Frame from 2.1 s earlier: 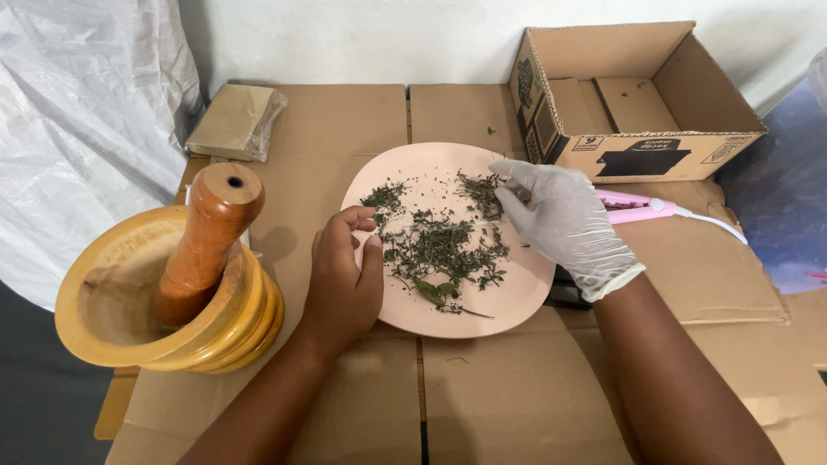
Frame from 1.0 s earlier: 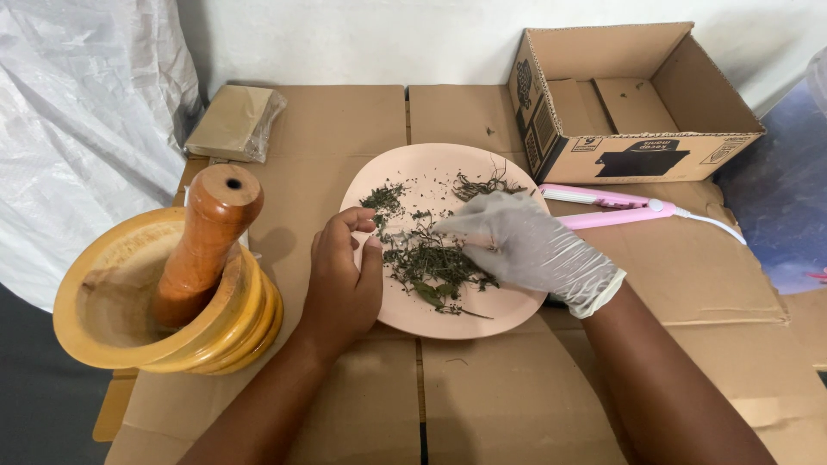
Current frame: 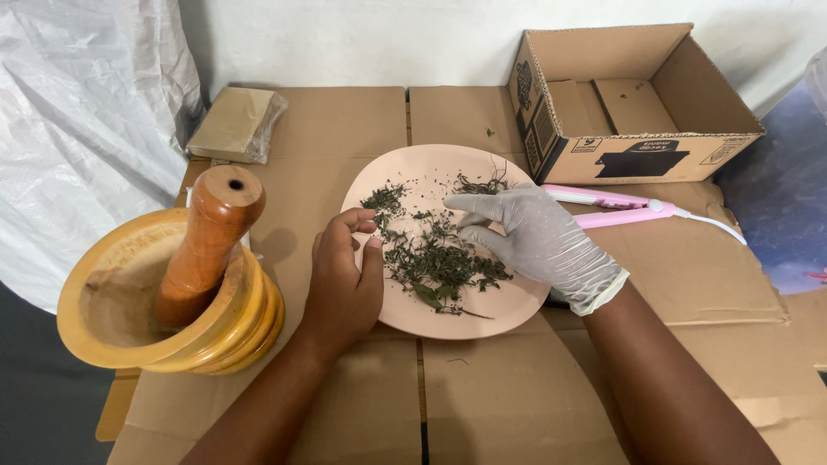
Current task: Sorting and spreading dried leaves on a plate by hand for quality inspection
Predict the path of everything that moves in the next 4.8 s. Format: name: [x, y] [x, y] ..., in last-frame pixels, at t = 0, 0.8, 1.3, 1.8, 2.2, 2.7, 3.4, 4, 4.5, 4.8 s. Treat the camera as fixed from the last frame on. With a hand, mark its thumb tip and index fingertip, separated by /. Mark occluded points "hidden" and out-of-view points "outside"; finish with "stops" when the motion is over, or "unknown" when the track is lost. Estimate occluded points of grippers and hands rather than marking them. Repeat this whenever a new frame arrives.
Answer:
dried sprig with broad green leaf: [429, 294] [429, 294] [429, 294] [429, 294] [429, 294] [429, 294] [432, 294] [444, 260] [445, 274] [439, 276]
bunch of dried leaves: [439, 262] [439, 262] [436, 261] [437, 263] [439, 261] [426, 266] [426, 268] [434, 255] [433, 259] [414, 259]
right hand: [459, 235]/[445, 209] [460, 216]/[455, 212] [462, 253]/[453, 240] [466, 239]/[469, 237] [492, 199]/[495, 198] [442, 260]/[428, 248] [439, 288]/[440, 278] [453, 240]/[452, 243] [454, 247]/[450, 236] [423, 285]/[420, 279]

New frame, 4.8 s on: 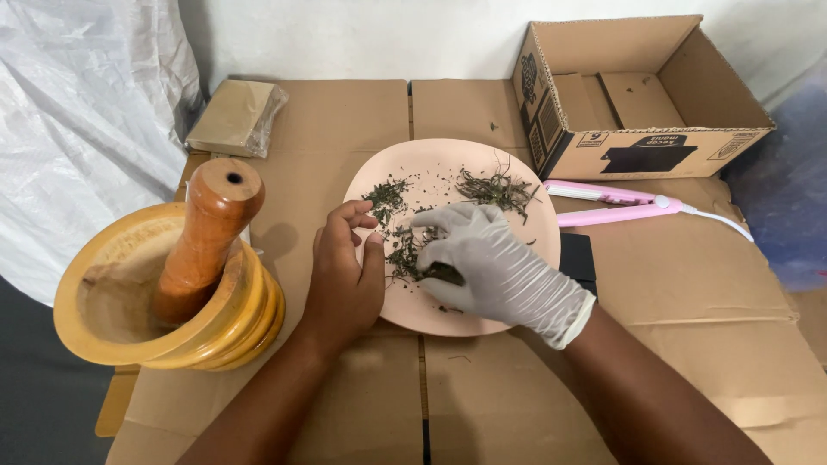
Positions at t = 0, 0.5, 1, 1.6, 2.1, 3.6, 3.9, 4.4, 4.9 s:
dried sprig with broad green leaf: [442, 273] [466, 222] [462, 196] [486, 179] [484, 165] stops
bunch of dried leaves: [416, 254] [440, 252] [447, 258] stops
right hand: [425, 281]/[422, 274] [443, 217]/[442, 219] [475, 180]/[464, 185] [502, 182]/[500, 186] [481, 220]/[485, 225] [472, 233]/[479, 226] [467, 193]/[464, 191] [464, 200]/[461, 177] [527, 173]/[512, 155]

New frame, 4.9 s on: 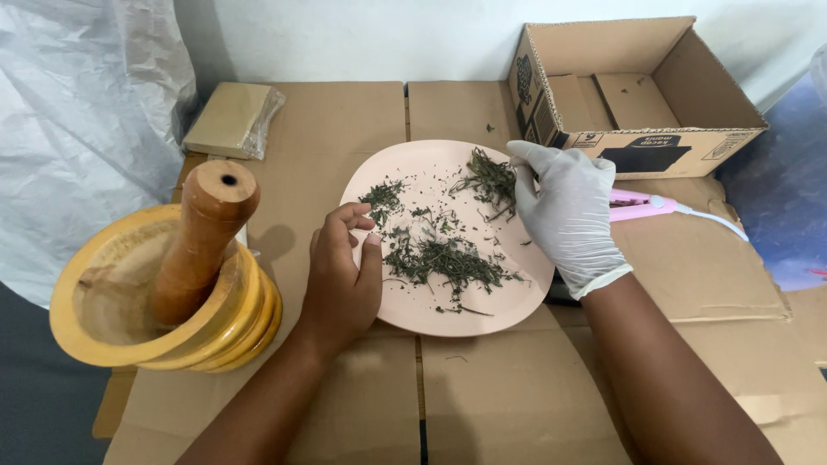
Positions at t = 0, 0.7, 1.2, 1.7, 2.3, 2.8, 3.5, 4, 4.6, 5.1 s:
bunch of dried leaves: [445, 260] [445, 260] [445, 260] [445, 260] [445, 260] [445, 260] [445, 260] [417, 261] [446, 255] [450, 238]
left hand: [368, 243]/[367, 212] [367, 242]/[367, 211] [369, 242]/[367, 211] [369, 241]/[368, 211] [369, 242]/[367, 211] [369, 242]/[367, 211] [368, 242]/[366, 211] [366, 233]/[348, 201] [396, 267]/[376, 216] [396, 261]/[393, 233]
right hand: [523, 174]/[508, 156] [501, 180]/[503, 176] [486, 173]/[482, 166] [471, 206]/[446, 197] [471, 215]/[452, 215] [475, 222]/[471, 221] [466, 229]/[480, 234] [399, 268]/[411, 265] [463, 230]/[451, 216] [467, 230]/[459, 215]

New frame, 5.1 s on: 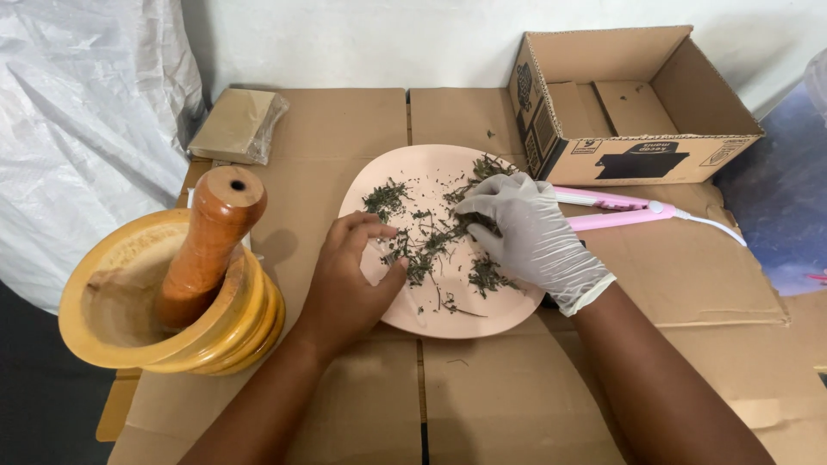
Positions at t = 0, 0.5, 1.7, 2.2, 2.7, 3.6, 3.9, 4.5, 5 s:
bunch of dried leaves: [452, 242] [451, 241] [451, 243] [449, 243] [439, 253] [433, 255] stops
left hand: [399, 264]/[395, 236] [384, 266]/[386, 218] [373, 265]/[375, 210] stops
right hand: [469, 234]/[461, 219] [466, 240]/[463, 237] [483, 195]/[475, 171] [479, 207]/[469, 191] [486, 194]/[483, 172] [491, 197]/[472, 180] [469, 220]/[454, 215] [472, 295]/[473, 274] [465, 272]/[460, 263]

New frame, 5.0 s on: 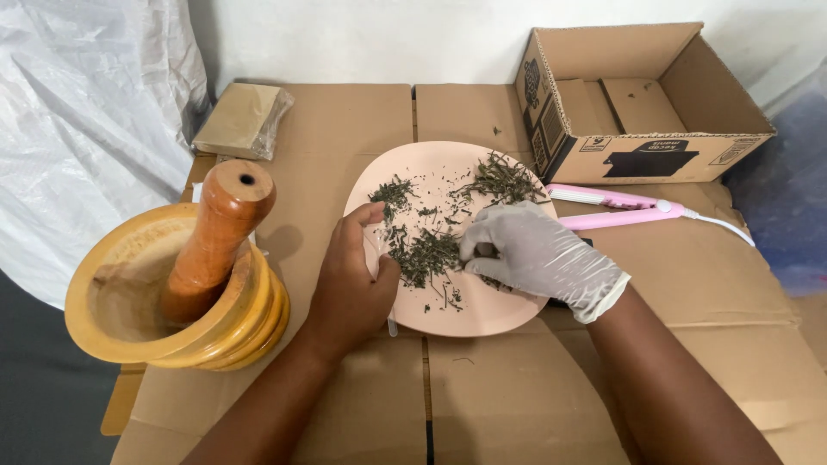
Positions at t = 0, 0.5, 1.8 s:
right hand: [471, 270]/[466, 262] [467, 251]/[472, 245] [496, 214]/[495, 219]

